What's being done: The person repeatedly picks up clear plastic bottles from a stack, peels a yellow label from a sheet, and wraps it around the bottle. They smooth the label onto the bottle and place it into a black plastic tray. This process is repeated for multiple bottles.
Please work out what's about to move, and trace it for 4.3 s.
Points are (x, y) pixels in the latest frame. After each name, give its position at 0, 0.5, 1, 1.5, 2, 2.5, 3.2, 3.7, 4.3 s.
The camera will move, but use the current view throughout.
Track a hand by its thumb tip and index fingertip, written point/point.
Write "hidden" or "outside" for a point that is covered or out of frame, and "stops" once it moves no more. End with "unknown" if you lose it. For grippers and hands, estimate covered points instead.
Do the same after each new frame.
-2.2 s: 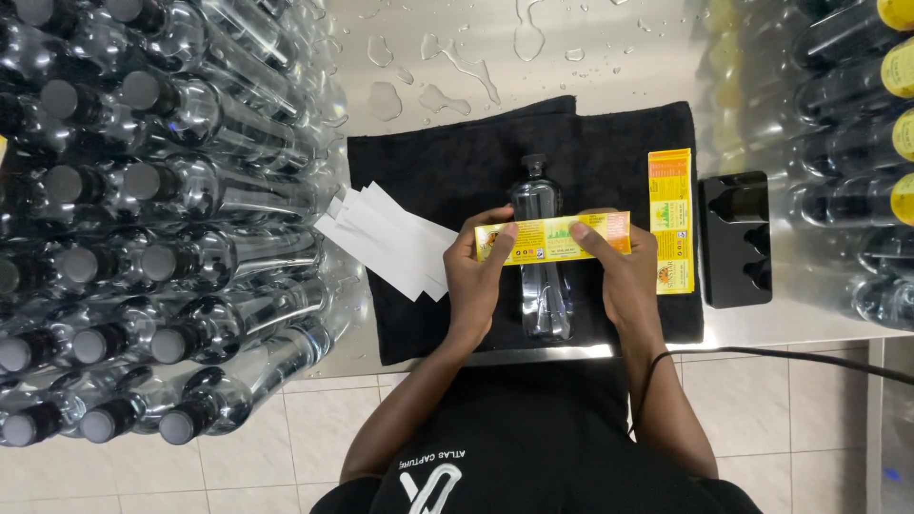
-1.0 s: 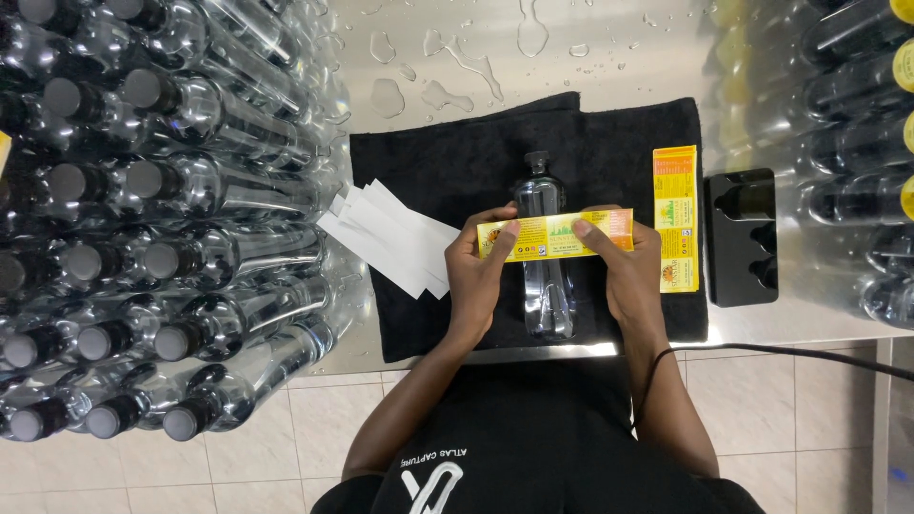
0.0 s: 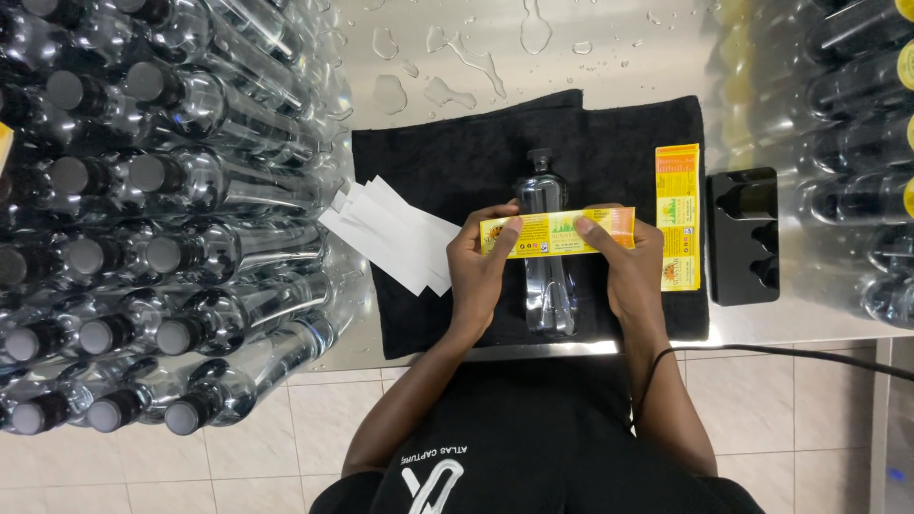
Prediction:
clear plastic bottle with black cap: (546, 244) (548, 244) (543, 253) (628, 256) (563, 309) (529, 335) (515, 349) (531, 276) (518, 302)
yellow printed label: (557, 233) (558, 231) (548, 252) (622, 282) (574, 323) (544, 345) (527, 357) (553, 281) (534, 310)
left hand: (523, 225)/(518, 217) (530, 221)/(521, 222) (521, 241)/(512, 215) (514, 329)/(479, 262) (510, 359)/(531, 277) (461, 400)/(538, 302) (459, 409)/(533, 310) (542, 315)/(519, 227) (535, 321)/(514, 230)
right hand: (575, 226)/(582, 224) (569, 222)/(581, 222) (564, 285)/(571, 248) (572, 322)/(581, 274) (553, 311)/(622, 293) (533, 336)/(587, 309) (526, 349)/(566, 323) (538, 340)/(546, 299) (524, 364)/(546, 295)

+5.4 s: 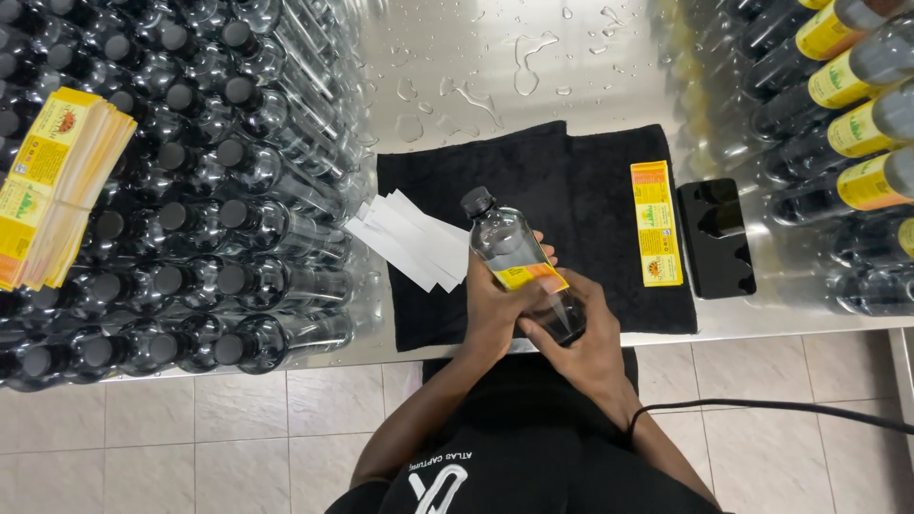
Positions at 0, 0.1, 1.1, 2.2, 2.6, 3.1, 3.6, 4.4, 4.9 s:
clear plastic bottle with black cap: (523, 267) (520, 266) (525, 261) (541, 259) (676, 303) (872, 285) (897, 244) (908, 233) (908, 233)
yellow printed label: (527, 277) (526, 279) (532, 270) (550, 268) (660, 322) (848, 287) (875, 246) (895, 233) (895, 233)
left hand: (555, 284)/(508, 222) (546, 270)/(507, 216) (574, 284)/(506, 213) (608, 300)/(555, 230) (667, 407)/(659, 255) (654, 370)/(626, 256) (650, 346)/(625, 253) (576, 313)/(551, 248) (450, 297)/(438, 272)
right hand: (524, 323)/(564, 272) (523, 323)/(568, 275) (533, 314)/(571, 277) (551, 301)/(588, 272) (632, 327)/(697, 312) (808, 288)/(866, 288) (825, 264)/(884, 266) (827, 240)/(866, 272) outside

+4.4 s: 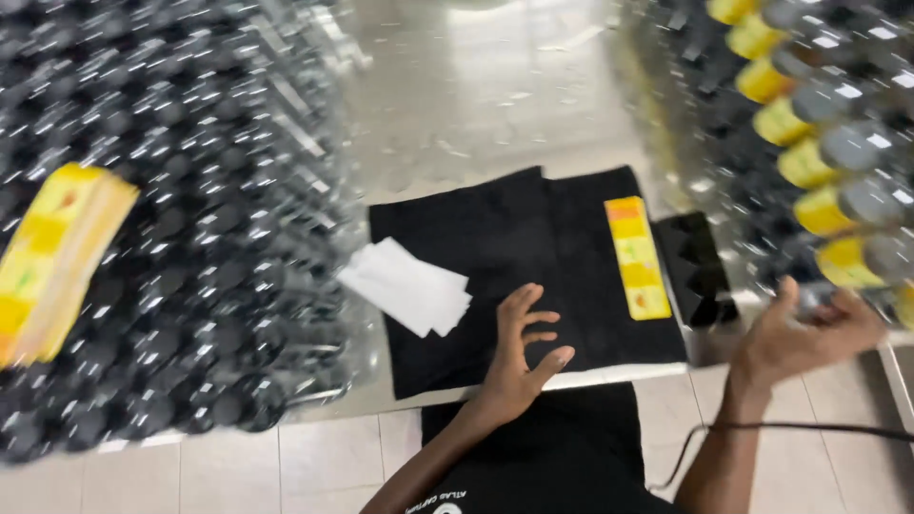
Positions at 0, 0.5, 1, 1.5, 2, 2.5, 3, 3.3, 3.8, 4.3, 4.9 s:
clear plastic bottle with black cap: hidden hidden hidden (377, 12) (532, 283) (533, 283) (542, 278) stops
yellow printed label: (637, 258) (637, 258) (637, 258) (637, 258) (637, 258) (637, 258) (637, 258) (637, 258) (643, 244) (592, 300) (593, 306)
left hand: (567, 352)/(538, 289) (444, 343)/(431, 320) (385, 339)/(383, 321) (421, 370)/(431, 351) (529, 436)/(544, 432) (523, 374)/(532, 365) (542, 333)/(537, 307) (540, 327)/(537, 305) (528, 324)/(531, 305) (551, 276)/(548, 254) (570, 299)/(570, 286)
right hand: (795, 266)/(835, 295) (418, 64)/(419, 35) unknown

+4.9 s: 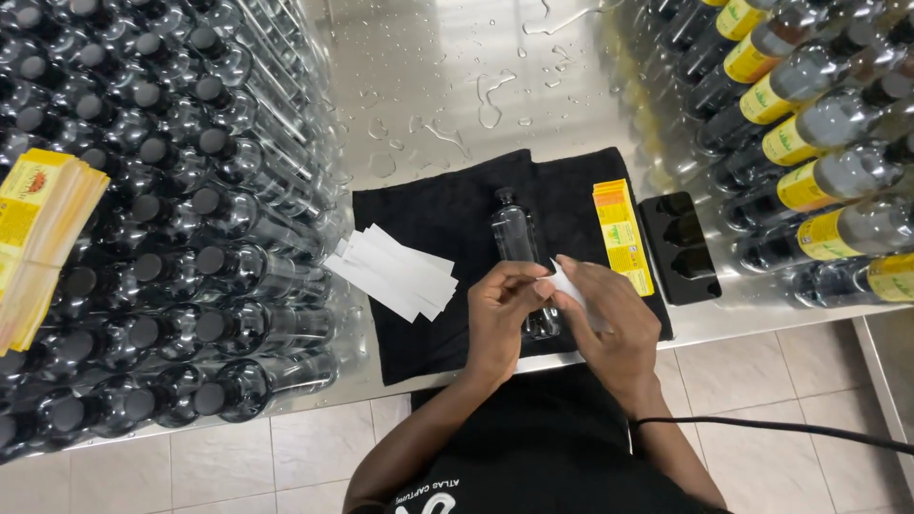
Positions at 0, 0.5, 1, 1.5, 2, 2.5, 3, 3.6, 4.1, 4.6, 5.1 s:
yellow printed label: (568, 288) (584, 296) (542, 308) (561, 327) (565, 323) (540, 329) (524, 291) (590, 222) (516, 289) (432, 258) (458, 256)
white label backing paper: (566, 286) (571, 289) (532, 300) (551, 326) (553, 336) (530, 332) (470, 284) (401, 261) (382, 252) stops
left hand: (546, 283)/(546, 269) (543, 280)/(541, 274) (508, 270)/(512, 259) (545, 306)/(549, 292) (539, 334)/(549, 310) (558, 370)/(545, 299) (450, 265)/(496, 251) (362, 235)/(312, 215) (472, 272)/(468, 259) (393, 267)/(390, 253) (417, 268)/(414, 250)
right hand: (554, 296)/(559, 269) (612, 284)/(609, 277) (617, 285)/(615, 269) (573, 313)/(575, 303) (588, 313)/(585, 303) (546, 340)/(540, 326) (540, 299)/(539, 290) (640, 253)/(634, 241) (562, 316)/(542, 330) (512, 286)/(546, 240) (510, 284)/(537, 237)

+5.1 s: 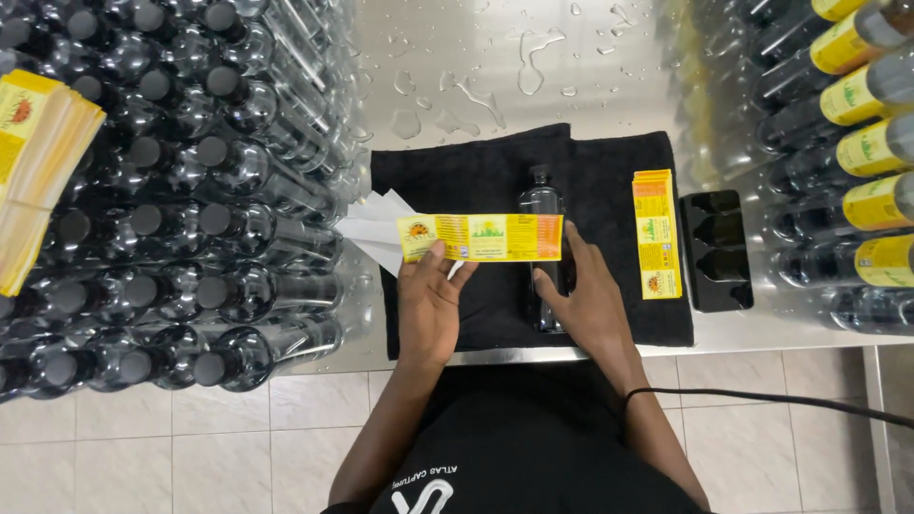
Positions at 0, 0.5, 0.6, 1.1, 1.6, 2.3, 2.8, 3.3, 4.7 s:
yellow printed label: (480, 237) (545, 248) (550, 254) (553, 245) (559, 241) stops
left hand: (436, 248)/(434, 227) (504, 255)/(505, 237) (509, 259)/(509, 243) (518, 243)/(510, 244) (522, 240)/(511, 248) (526, 238)/(514, 242) stops
right hand: (534, 275)/(568, 226) (584, 271)/(574, 265) (579, 262)/(581, 271) (570, 237)/(578, 237) (578, 239)/(587, 240) stops

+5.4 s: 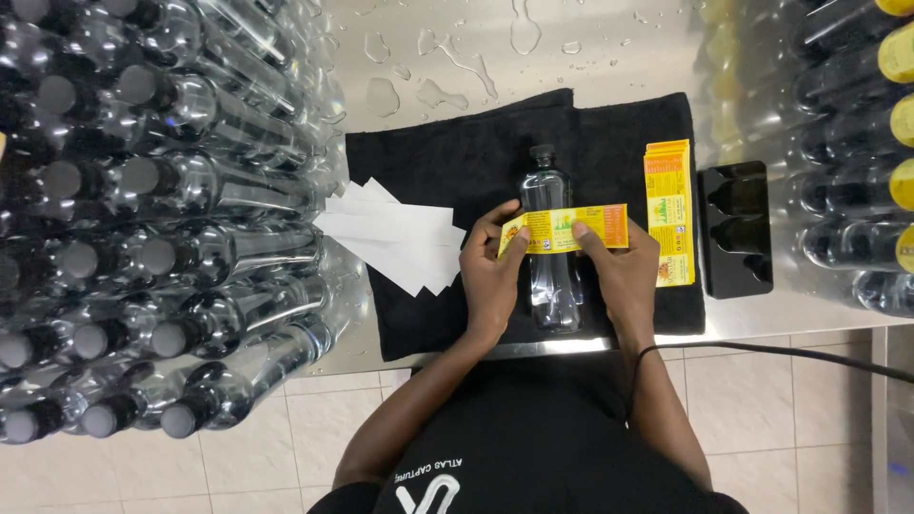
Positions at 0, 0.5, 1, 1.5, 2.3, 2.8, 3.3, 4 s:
clear plastic bottle with black cap: (550, 243) (576, 256) (613, 277) (541, 327) (542, 303) (538, 292) (541, 296) (536, 284)
yellow printed label: (563, 230) (573, 265) (615, 307) (553, 331) (566, 330) (557, 295) (550, 308) (545, 293)
left hand: (532, 230)/(521, 238) (547, 262)/(529, 265) (570, 353)/(559, 290) (461, 359)/(552, 276) (501, 362)/(493, 203) (578, 340)/(528, 212) (586, 337)/(540, 233) (575, 305)/(542, 245)
right hand: (574, 227)/(584, 234) (543, 305)/(554, 258) (565, 324)/(611, 265) (541, 327)/(592, 296) (524, 357)/(561, 300) (543, 366)/(556, 288) (531, 356)/(580, 290) (544, 329)/(592, 288)

